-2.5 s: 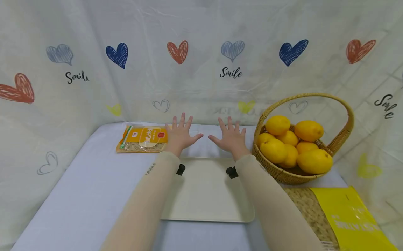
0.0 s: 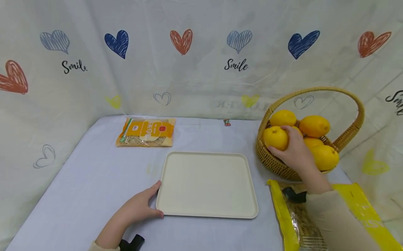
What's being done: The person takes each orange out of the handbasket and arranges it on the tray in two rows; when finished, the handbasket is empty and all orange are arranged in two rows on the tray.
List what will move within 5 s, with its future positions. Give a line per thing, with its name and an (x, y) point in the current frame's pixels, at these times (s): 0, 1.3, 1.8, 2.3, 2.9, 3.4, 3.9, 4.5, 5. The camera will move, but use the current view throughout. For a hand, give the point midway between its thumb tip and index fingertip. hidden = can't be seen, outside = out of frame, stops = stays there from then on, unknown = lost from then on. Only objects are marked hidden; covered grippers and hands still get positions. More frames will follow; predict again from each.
yellow-orange citrus fruit: (275, 138) (177, 153) (173, 152) stops
right hand: (280, 137) (181, 151) (177, 151) (177, 148) (179, 149) (180, 149) (252, 126) (343, 141) (332, 148)

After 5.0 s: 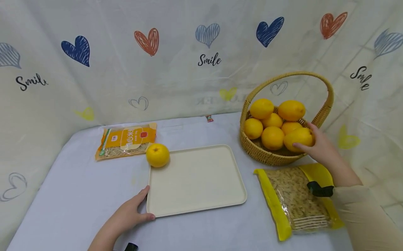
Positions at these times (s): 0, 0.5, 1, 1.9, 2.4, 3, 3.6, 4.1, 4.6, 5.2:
yellow-orange citrus fruit: (298, 139) (295, 132) (247, 130) (183, 149) (179, 151) stops
right hand: (307, 131) (302, 128) (253, 128) (188, 147) (184, 149) (183, 149) (184, 149) (211, 129) (278, 115) (276, 108)

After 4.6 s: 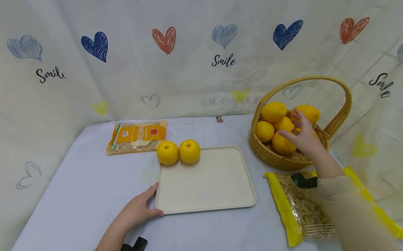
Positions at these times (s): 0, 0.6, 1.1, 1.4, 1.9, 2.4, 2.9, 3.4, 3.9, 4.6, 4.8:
yellow-orange citrus fruit: (274, 112) (274, 112) (274, 112) (275, 112) (274, 113) (281, 117) (286, 121) (288, 124) (279, 128) (268, 133) (261, 134)
right hand: (293, 119) (291, 112) (291, 109) (284, 108) (281, 109) (288, 111) (295, 114) (298, 121) (285, 126) (273, 129) (266, 133)

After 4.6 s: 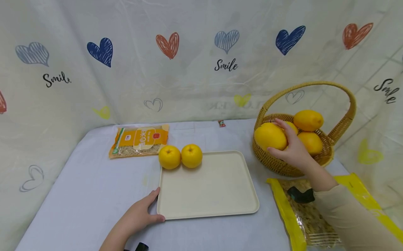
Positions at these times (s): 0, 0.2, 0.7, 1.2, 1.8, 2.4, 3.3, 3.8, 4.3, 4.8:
yellow-orange citrus fruit: (271, 137) (263, 139) (242, 141) (218, 144) (213, 152) stops
right hand: (276, 134) (268, 137) (248, 139) (225, 143) (219, 152) (219, 153) (247, 129) (319, 119) (321, 119) (315, 119)

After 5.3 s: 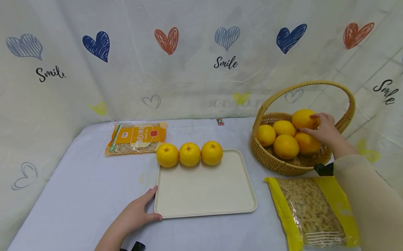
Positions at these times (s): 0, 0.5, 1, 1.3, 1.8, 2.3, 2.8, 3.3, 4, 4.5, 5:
yellow-orange citrus fruit: (305, 120) (305, 120) (305, 120) (305, 120) (303, 121) (302, 121) (302, 122) (304, 123) (302, 131) (282, 134) (265, 137)
right hand: (313, 121) (310, 119) (308, 120) (307, 120) (305, 123) (307, 122) (308, 118) (313, 119) (313, 128) (294, 131) (272, 133)

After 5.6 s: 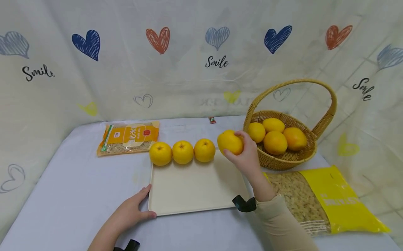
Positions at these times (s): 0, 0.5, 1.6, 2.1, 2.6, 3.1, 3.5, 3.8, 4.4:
yellow-orange citrus fruit: (230, 143) (227, 147) stops
right hand: (236, 142) (236, 143) (233, 149) (234, 148) (235, 147) (277, 124) (280, 131) (279, 133) (277, 139)

